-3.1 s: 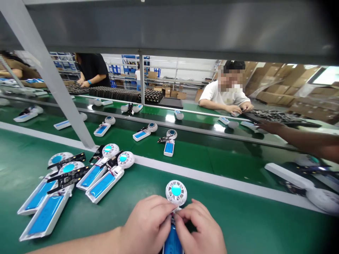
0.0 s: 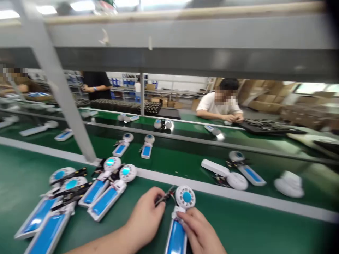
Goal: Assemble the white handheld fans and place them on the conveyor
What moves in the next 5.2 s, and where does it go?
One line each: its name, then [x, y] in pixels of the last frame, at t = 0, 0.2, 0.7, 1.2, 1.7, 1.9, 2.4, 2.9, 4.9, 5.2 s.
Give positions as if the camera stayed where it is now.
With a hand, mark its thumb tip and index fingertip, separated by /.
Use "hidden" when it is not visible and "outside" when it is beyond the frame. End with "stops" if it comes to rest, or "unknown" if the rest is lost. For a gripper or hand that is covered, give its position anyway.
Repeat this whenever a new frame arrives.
white handheld fan with blue battery: [180, 217] [187, 220] [184, 223] [197, 228] [201, 228] [199, 228] [200, 227] [200, 228] [107, 139] [107, 139]
white handheld fan with blue battery: [225, 175] [225, 175] [225, 175] [225, 175] [225, 175] [225, 175] [225, 175] [225, 175] [151, 147] [173, 207]
left hand: [164, 203]/[169, 199] [170, 220]/[176, 205] [174, 219]/[188, 214] [181, 223]/[191, 219] [180, 224]/[192, 217] [180, 225]/[194, 218] [182, 223]/[193, 220] [183, 225]/[197, 225] [150, 156]/[156, 145] [173, 214]/[179, 201]

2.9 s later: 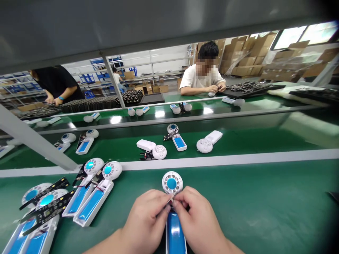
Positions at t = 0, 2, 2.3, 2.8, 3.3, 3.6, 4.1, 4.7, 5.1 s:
white handheld fan with blue battery: [174, 210] [27, 146] [27, 146] [27, 146] [27, 146] [27, 146] [27, 146] hidden hidden
white handheld fan with blue battery: [153, 149] [127, 139] [157, 193] [161, 197] [165, 203] [167, 202] [164, 206] [163, 212] [166, 214]
left hand: [169, 206]/[182, 202] [125, 149]/[131, 135] [156, 200]/[163, 185] [154, 203]/[156, 190] [158, 216]/[159, 190] [160, 228]/[163, 188] [160, 210]/[164, 193] [163, 208]/[165, 214] [164, 211]/[169, 213]

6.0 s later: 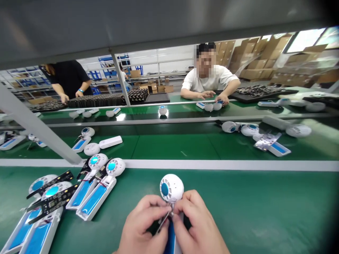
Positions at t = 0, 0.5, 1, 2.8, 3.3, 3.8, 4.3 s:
white handheld fan with blue battery: [172, 212] [180, 215] [180, 214] [75, 139] stops
white handheld fan with blue battery: [233, 127] [233, 127] [233, 127] [233, 127] [197, 111] [176, 199] [173, 208]
left hand: [166, 218]/[173, 212] [169, 218]/[179, 213] [167, 218]/[180, 212] [165, 122]/[161, 120] [180, 118]/[175, 114] [172, 162]/[166, 163] [165, 220]/[164, 172]

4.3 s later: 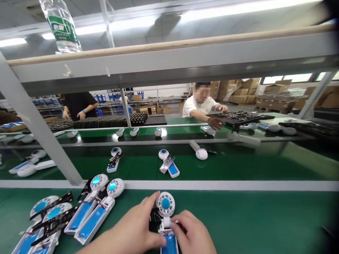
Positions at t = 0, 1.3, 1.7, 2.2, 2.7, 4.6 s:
white handheld fan with blue battery: [167, 222] [163, 228] [165, 232] [168, 231] [169, 231] [162, 164]
white handheld fan with blue battery: [199, 150] [199, 150] [199, 150] [199, 150] [199, 150] [141, 151]
left hand: [161, 239]/[160, 192] [165, 228]/[171, 216] [161, 228]/[167, 210] [164, 233]/[175, 225] [163, 235]/[175, 223] [143, 136]/[136, 136]
right hand: [175, 222]/[169, 227] [172, 228]/[167, 236] [174, 235]/[173, 243] [175, 236]/[176, 246] [174, 230]/[175, 243] [177, 212]/[174, 207]

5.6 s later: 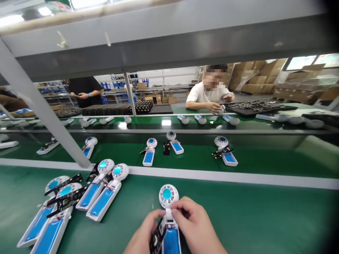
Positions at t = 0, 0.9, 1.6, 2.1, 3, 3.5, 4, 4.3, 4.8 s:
white handheld fan with blue battery: [169, 217] [169, 215] [170, 214] [170, 213] [130, 144] stops
white handheld fan with blue battery: [174, 143] [174, 143] [174, 143] [174, 143] [148, 156] [132, 164] [173, 212] stops
right hand: [174, 210]/[170, 214] [179, 224]/[178, 228] [179, 225]/[177, 232] [179, 221]/[177, 235] unknown

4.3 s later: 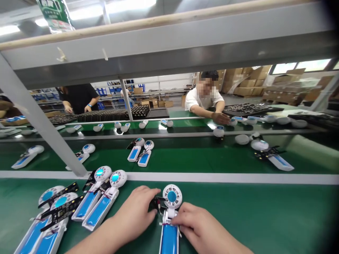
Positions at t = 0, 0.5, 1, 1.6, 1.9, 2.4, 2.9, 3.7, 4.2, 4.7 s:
white handheld fan with blue battery: [171, 217] [170, 216] [172, 214] [181, 210] [181, 209] [184, 212] [177, 211] [157, 159] [154, 142] [154, 142]
left hand: [151, 208]/[161, 193] [164, 218]/[167, 218] [168, 224]/[179, 214] [167, 230]/[183, 207] [166, 230]/[182, 206] [171, 222]/[182, 211] [167, 221]/[180, 215] [144, 157]/[141, 149] [178, 140]/[175, 141] [184, 126]/[180, 125]
right hand: [182, 223]/[168, 227] [180, 220]/[175, 228] [178, 219]/[176, 230] [180, 218]/[177, 230] [179, 219]/[174, 227] [179, 214]/[172, 221] [176, 218]/[173, 224] unknown

